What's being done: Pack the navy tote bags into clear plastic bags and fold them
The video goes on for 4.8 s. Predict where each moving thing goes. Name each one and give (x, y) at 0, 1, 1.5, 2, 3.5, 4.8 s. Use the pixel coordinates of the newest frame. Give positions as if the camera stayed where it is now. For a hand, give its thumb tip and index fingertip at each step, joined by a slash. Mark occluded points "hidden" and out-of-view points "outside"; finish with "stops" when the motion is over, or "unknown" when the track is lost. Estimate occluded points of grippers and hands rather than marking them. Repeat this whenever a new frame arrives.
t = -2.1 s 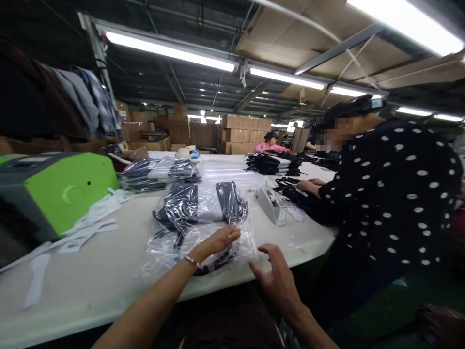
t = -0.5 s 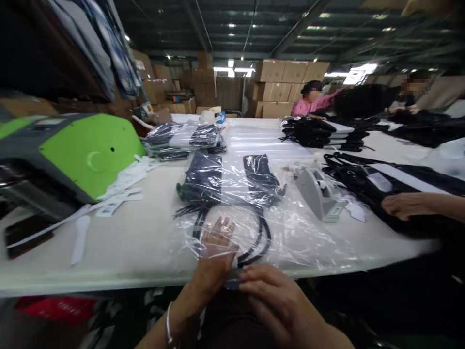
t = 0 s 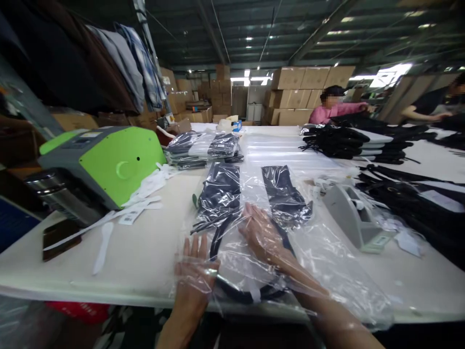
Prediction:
left hand: (211, 258)/(203, 237) (185, 294)/(179, 268) (137, 290)/(133, 275) (155, 254)/(154, 268) unknown
right hand: (245, 229)/(243, 210) (258, 212)/(262, 196) unknown

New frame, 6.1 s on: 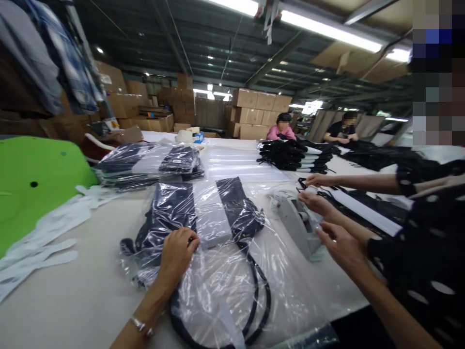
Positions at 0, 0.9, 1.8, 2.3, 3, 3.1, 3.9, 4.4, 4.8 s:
navy tote bag in clear plastic bag: (209, 238) (208, 236) (210, 242) (206, 235) (207, 235) (207, 236) (204, 237) (200, 247) (200, 252)
piece of clear tape: hidden (332, 234) (259, 251) (202, 237) hidden hidden hidden hidden hidden
left hand: (198, 238)/(198, 240) (199, 239)/(197, 241) (198, 241)/(197, 240) (198, 242)/(196, 240) (198, 243)/(195, 238) (198, 242)/(196, 236) (150, 223)/(144, 210) (158, 322)/(168, 316) outside/(174, 348)
right hand: (319, 228)/(319, 225) (332, 230)/(336, 235) (260, 253)/(266, 259) (202, 240)/(208, 237) (200, 234)/(209, 211) (201, 232)/(210, 212) (244, 242)/(248, 240) (271, 339)/(253, 308) outside

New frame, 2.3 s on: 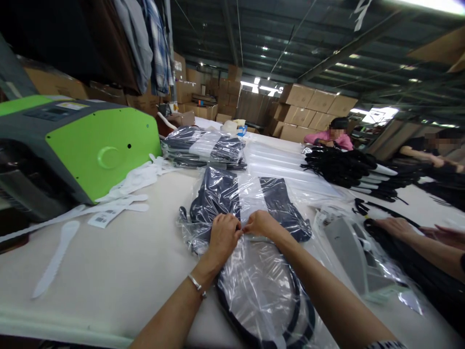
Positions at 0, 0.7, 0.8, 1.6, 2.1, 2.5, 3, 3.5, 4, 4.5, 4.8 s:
navy tote bag in clear plastic bag: (249, 228) (249, 228) (249, 228) (246, 229) (250, 238) (249, 243) (247, 241) (244, 240) (241, 241) (242, 240) (242, 236)
left hand: (241, 232)/(240, 229) (240, 232)/(239, 227) (241, 232)/(240, 226) (200, 201)/(197, 187) (212, 290)/(218, 289) (218, 344)/(222, 319) (216, 316)/(223, 305) (234, 303)/(242, 285) (216, 301)/(232, 282) (212, 292)/(208, 311) (213, 257)/(217, 255)
right hand: (244, 231)/(249, 230) (241, 225)/(252, 206) (243, 223)/(253, 206) (288, 247)/(289, 247) outside/(300, 319) outside outside outside outside (243, 269)/(245, 279) (239, 249)/(242, 256)

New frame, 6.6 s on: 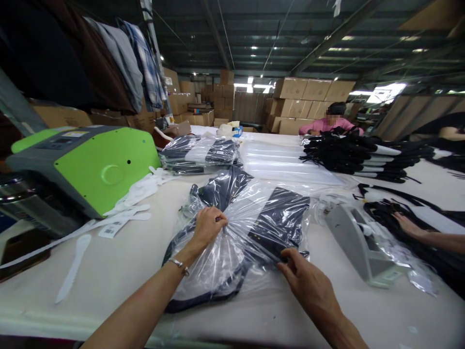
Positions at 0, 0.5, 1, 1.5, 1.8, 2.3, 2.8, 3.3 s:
piece of clear tape: hidden hidden (384, 250) (403, 280) (373, 284) (224, 220) hidden hidden
right hand: (283, 264)/(283, 258) (381, 278)/(380, 272) (386, 246)/(386, 253) (410, 284)/(421, 294) (375, 282)/(377, 289) (227, 228)/(230, 227) unknown

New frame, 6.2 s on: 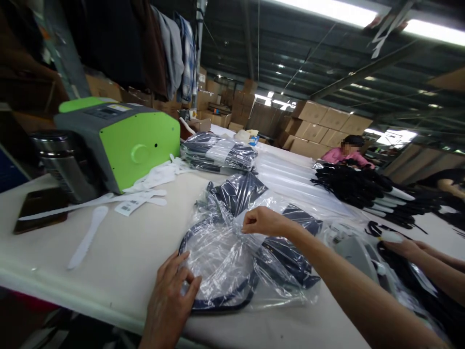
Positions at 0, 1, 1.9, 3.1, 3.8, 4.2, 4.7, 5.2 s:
navy tote bag in clear plastic bag: (246, 237) (246, 237) (250, 234) (245, 206) (230, 228) (230, 225) (225, 230) (227, 230)
left hand: (197, 276)/(192, 283) (194, 277)/(193, 277) (204, 287)/(201, 269) (274, 220)/(279, 212) (214, 271)/(238, 274) (216, 317)/(251, 286) (295, 278)/(300, 271) (295, 290)/(299, 279)
right hand: (245, 231)/(248, 232) (220, 205)/(226, 191) (287, 206)/(284, 201) (327, 242)/(315, 240) (324, 268)/(313, 269) (312, 274)/(305, 272) (305, 297)/(298, 282) (299, 279)/(301, 284)

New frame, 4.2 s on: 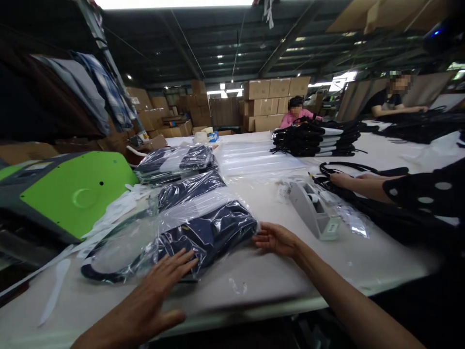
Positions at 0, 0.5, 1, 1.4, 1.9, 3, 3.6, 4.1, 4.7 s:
navy tote bag in clear plastic bag: (189, 221) (188, 226) (191, 226) (190, 230) (189, 233) (185, 227) (187, 228) (185, 228) (187, 235)
piece of clear tape: hidden hidden hidden hidden hidden hidden hidden (340, 230) (239, 255)
left hand: (179, 294)/(197, 258) (239, 236)/(242, 229) (243, 245)/(246, 236) (243, 255)/(247, 243) (246, 293)/(249, 290) (234, 259)/(228, 250) (234, 259)/(228, 247) (234, 259)/(229, 251) (236, 255)/(233, 257)
right hand: (258, 227)/(255, 228) (247, 246)/(248, 238) (246, 236)/(252, 239) (247, 240)/(253, 244) (241, 241)/(249, 246) (322, 206)/(323, 211) unknown

